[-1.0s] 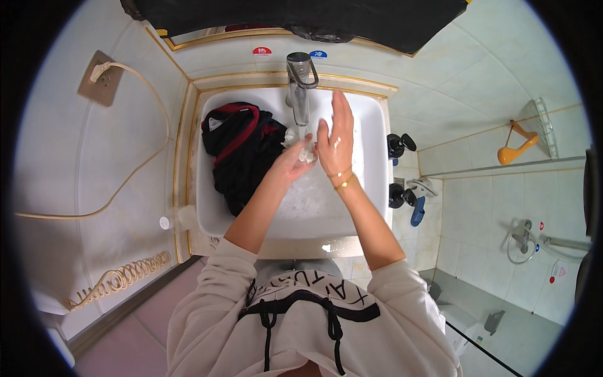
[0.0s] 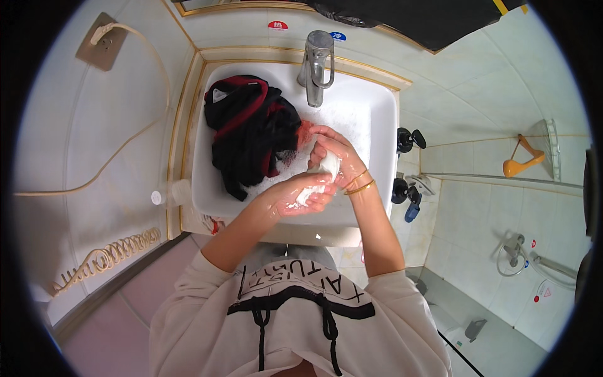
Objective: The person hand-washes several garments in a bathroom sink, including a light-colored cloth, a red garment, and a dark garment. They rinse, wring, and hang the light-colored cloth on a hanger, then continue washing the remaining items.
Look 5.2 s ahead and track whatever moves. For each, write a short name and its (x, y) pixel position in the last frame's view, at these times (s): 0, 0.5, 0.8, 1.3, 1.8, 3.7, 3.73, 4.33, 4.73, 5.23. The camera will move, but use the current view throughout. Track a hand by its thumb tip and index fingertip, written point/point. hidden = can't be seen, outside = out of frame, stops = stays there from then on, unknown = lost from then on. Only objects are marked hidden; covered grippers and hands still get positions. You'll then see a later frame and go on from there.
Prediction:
small white cloth: (320, 179) (326, 160) (314, 173) (314, 202) (327, 186) (224, 114) stops
pale pink cloth with red spot: (213, 224) (213, 224) (213, 224) (213, 224) (213, 224) (212, 220) (214, 220) (232, 226) (241, 191) (314, 155)
left hand: (328, 175)/(335, 182) (329, 178)/(314, 151) (324, 178)/(324, 178) (314, 184)/(338, 191) (337, 194)/(330, 189) (216, 224)/(206, 220) (217, 224)/(204, 220) (226, 229)/(217, 219) (243, 204)/(234, 193) (317, 176)/(303, 144)
right hand: (322, 137)/(311, 132) (331, 139)/(332, 140) (321, 138)/(310, 138) (350, 148)/(334, 151) (328, 144)/(327, 151) (240, 169)/(237, 171) (240, 170)/(236, 172) (244, 180)/(241, 181) (255, 204)/(252, 182) (327, 158)/(329, 147)

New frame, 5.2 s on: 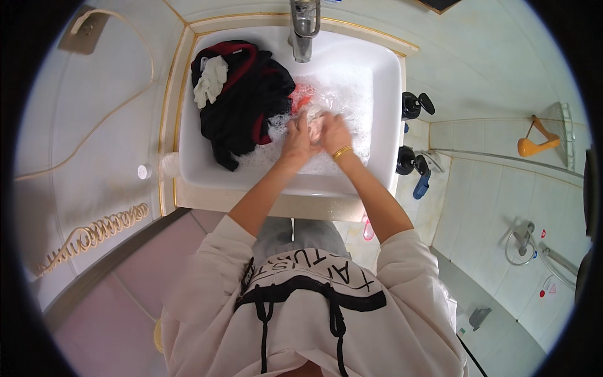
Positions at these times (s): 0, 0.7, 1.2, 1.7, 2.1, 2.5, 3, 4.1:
pale pink cloth with red spot: (313, 123) (303, 119) (316, 125) (300, 127) (294, 121) (311, 129) (303, 118) (309, 114)
left hand: (315, 144)/(299, 110) (298, 110)/(315, 116) (293, 125)/(296, 124) (289, 118)/(297, 124) (297, 117)/(308, 116) (299, 112)/(302, 109) (297, 133)/(299, 134) (308, 96)/(310, 88)
right hand: (326, 125)/(329, 113) (348, 104)/(318, 109) (337, 107)/(343, 105) (305, 128)/(311, 117) (293, 115)/(299, 117) (328, 108)/(323, 109) (319, 134)/(325, 115) (339, 126)/(340, 124)

